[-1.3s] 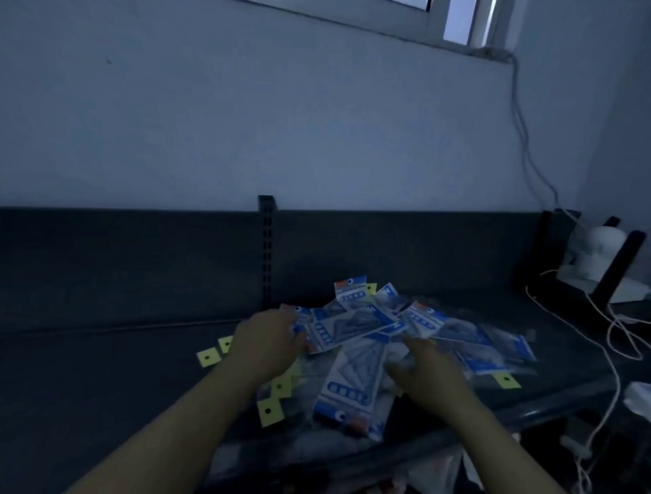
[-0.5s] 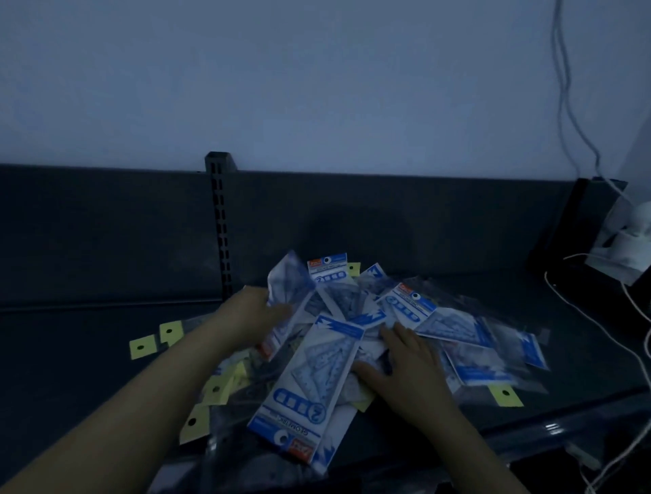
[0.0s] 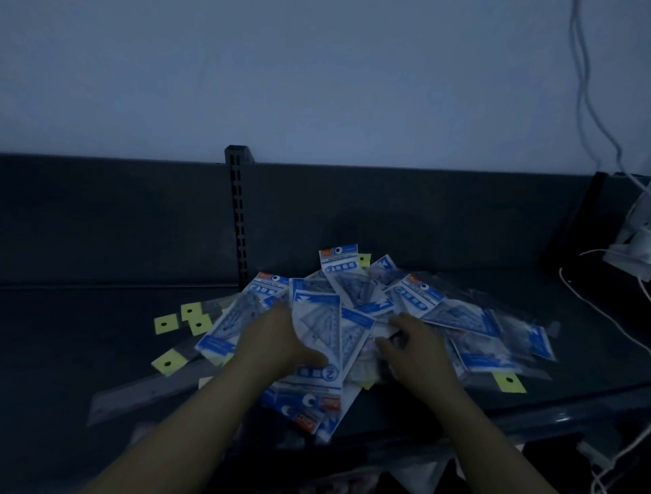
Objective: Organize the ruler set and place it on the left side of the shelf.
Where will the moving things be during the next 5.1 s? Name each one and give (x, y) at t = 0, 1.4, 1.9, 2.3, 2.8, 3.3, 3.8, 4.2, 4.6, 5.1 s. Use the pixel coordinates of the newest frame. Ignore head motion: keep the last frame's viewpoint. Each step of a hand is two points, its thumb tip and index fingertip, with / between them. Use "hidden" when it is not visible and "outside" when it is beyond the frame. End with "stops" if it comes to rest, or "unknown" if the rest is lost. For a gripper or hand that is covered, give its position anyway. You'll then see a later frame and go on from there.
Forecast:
blue and white ruler set packs (pair): (315, 341) (295, 329) (248, 324) (49, 343) outside outside outside stops
blue and white ruler set pack: (348, 277) (368, 301) (302, 313) (142, 317) outside outside outside stops
bunch of clear straight rulers with yellow tabs: hidden hidden hidden hidden hidden hidden hidden hidden (282, 359) (303, 354)
left hand: (328, 357)/(287, 309) (316, 335)/(303, 324) (250, 326)/(248, 306) (36, 348)/(33, 321) outside outside outside/(12, 307) (196, 355)/(196, 336) (216, 354)/(201, 358) (283, 339)/(268, 337)
right hand: (374, 338)/(387, 317) (394, 297)/(391, 282) (303, 311)/(313, 284) (126, 319)/(140, 291) outside outside (50, 341)/(97, 308) (259, 329)/(280, 306) (328, 345)/(329, 331) (341, 380)/(339, 353)

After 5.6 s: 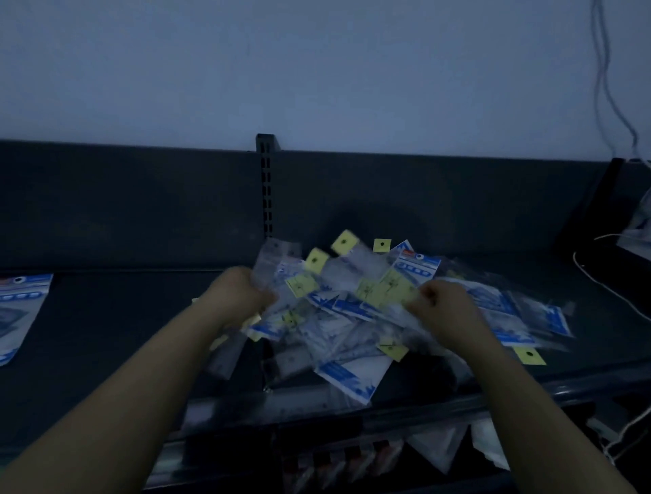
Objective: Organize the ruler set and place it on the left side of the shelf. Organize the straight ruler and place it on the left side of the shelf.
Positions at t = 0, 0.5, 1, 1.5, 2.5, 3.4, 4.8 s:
bunch of clear straight rulers with yellow tabs: (336, 280) (324, 323) (293, 307) (101, 327) outside outside hidden
left hand: (275, 293)/(267, 299) (310, 328)/(294, 320) (272, 298)/(279, 294) (72, 321)/(78, 308) outside outside outside
right hand: (410, 303)/(418, 311) (344, 321)/(345, 325) (312, 299)/(305, 292) (124, 317)/(106, 314) outside outside outside

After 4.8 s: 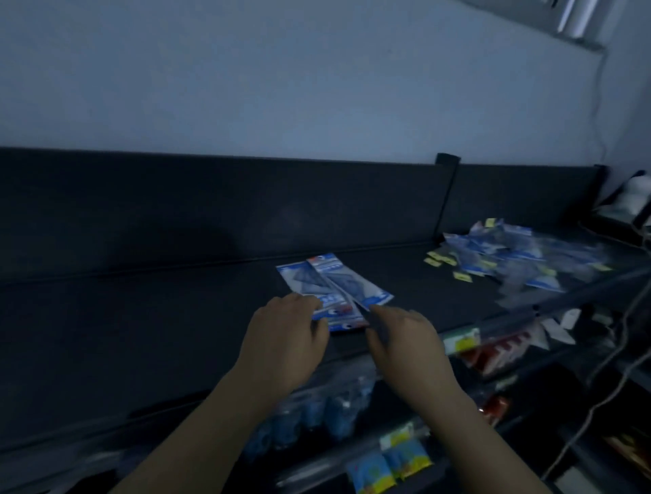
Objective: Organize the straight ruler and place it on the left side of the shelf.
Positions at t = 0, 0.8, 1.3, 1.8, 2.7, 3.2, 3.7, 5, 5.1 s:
bunch of clear straight rulers: hidden hidden (497, 295) (473, 246) (493, 274) (486, 269) (474, 269) (411, 275) (389, 284)
left hand: (328, 308)/(325, 291) (474, 252)/(463, 253) (487, 251)/(460, 253) (461, 244)/(457, 251) (507, 268)/(496, 267) (491, 264)/(484, 263) (483, 270)/(469, 272) (412, 262)/(416, 268) (390, 269)/(394, 276)
right hand: (367, 323)/(365, 301) (511, 268)/(508, 265) (521, 264)/(515, 266) (536, 266)/(529, 268) (546, 285)/(533, 273) (538, 291)/(543, 288) (516, 273)/(506, 260) (425, 263)/(427, 255) (407, 272)/(406, 263)

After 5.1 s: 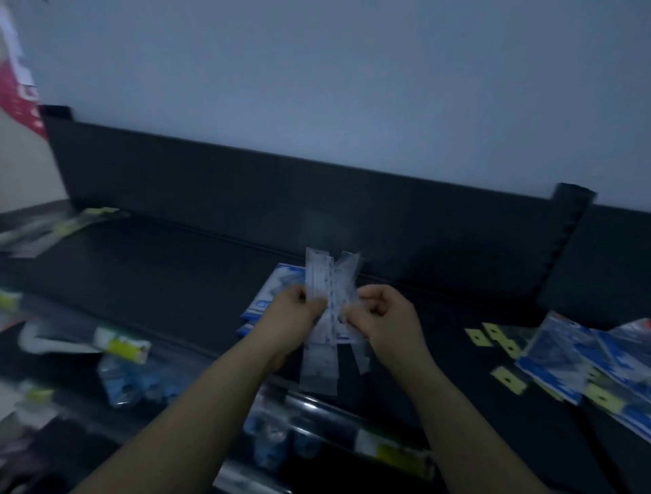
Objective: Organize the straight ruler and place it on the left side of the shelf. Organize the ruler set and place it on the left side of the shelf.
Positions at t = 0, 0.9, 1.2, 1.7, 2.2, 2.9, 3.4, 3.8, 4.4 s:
bunch of clear straight rulers: (329, 318) (35, 259) (32, 237) (54, 242) (62, 245) (62, 245) hidden hidden hidden
left hand: (323, 297)/(324, 307) (11, 237)/outside (8, 216)/(10, 229) (29, 217)/(32, 214) (33, 212)/(54, 204) (126, 259)/(156, 253) (310, 331)/(325, 327) (463, 330)/(462, 328) (581, 360)/(542, 335)
right hand: (345, 310)/(355, 300) (38, 244)/(56, 230) (38, 223)/(51, 214) (45, 224)/(54, 227) (49, 222)/(74, 210) (156, 284)/(184, 271) (339, 370)/(371, 352) (489, 386)/(512, 371) outside

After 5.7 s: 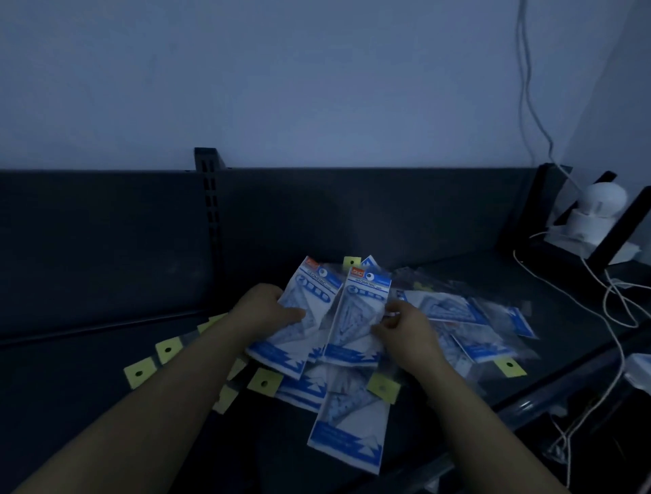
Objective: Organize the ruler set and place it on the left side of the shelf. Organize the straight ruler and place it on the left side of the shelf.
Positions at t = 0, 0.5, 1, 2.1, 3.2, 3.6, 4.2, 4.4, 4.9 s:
stack of blue and white ruler set packs: (328, 318) (313, 337) (312, 339) (318, 337) outside outside outside stops
left hand: (304, 310)/(294, 317) (295, 326)/(296, 318) (297, 329)/(294, 314) (307, 341)/(312, 322) outside outside outside outside (205, 345)/(201, 321)
right hand: (371, 327)/(379, 312) (401, 317)/(406, 295) (404, 329)/(410, 303) (346, 335)/(345, 317) outside outside outside outside/(23, 369) (289, 349)/(298, 328)

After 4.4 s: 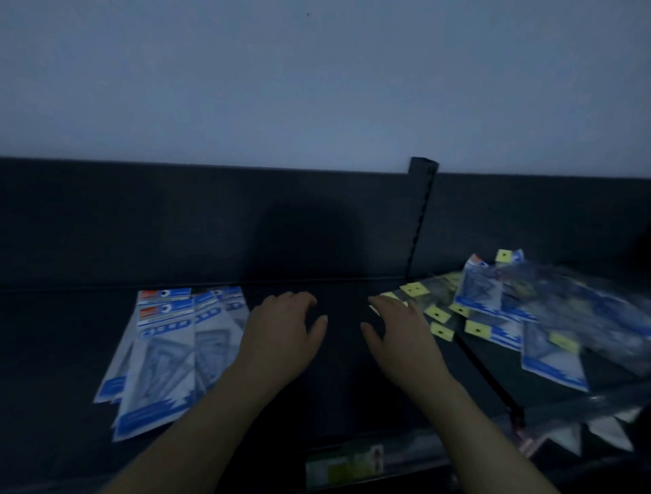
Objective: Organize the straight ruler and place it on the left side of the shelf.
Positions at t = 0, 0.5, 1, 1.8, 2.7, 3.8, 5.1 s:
bunch of clear straight rulers with yellow tabs: hidden (548, 289) (548, 289) (545, 287) (573, 305) (565, 297) (495, 288)
left hand: (329, 309)/(318, 293) (448, 293)/(430, 279) (499, 299)/(476, 286) (510, 278)/(494, 267) (563, 308)/(524, 298) (549, 311)/(531, 299) (472, 292)/(468, 286)
right hand: (362, 315)/(368, 287) (499, 305)/(496, 293) (535, 309)/(543, 311) (554, 313)/(567, 318) (591, 319)/(606, 325) (576, 318)/(582, 318) (489, 289)/(487, 274)

